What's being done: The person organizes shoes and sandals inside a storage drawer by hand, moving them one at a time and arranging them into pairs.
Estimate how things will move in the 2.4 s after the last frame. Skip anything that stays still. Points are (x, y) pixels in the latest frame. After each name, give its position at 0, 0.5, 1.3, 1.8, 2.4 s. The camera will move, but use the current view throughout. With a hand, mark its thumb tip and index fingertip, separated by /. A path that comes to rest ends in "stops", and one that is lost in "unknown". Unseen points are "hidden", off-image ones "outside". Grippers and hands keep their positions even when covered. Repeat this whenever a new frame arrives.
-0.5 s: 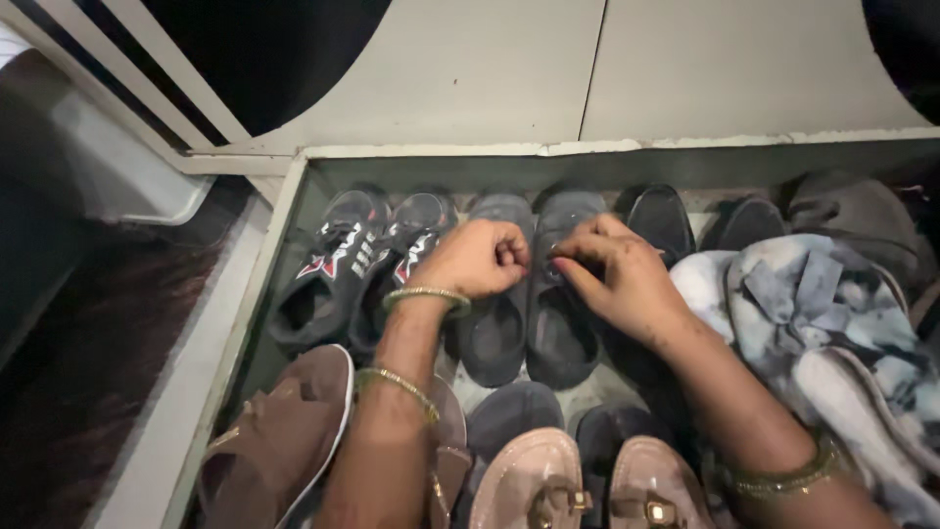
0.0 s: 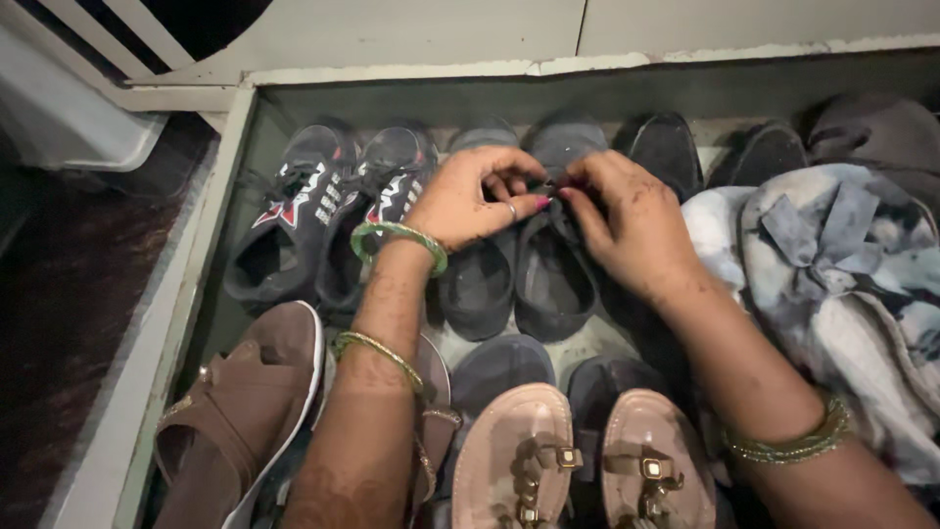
black shoelace: (552, 187) (557, 186) (569, 192) (574, 171) (570, 163)
left hand: (540, 208)/(537, 179) (545, 199)/(546, 179) (542, 265)/(559, 225) (534, 176)/(539, 164) (560, 181)/(563, 169)
right hand: (569, 194)/(575, 181) (570, 197)/(575, 173) (598, 178)/(597, 152) (625, 158)/(615, 143) (599, 182)/(597, 162)

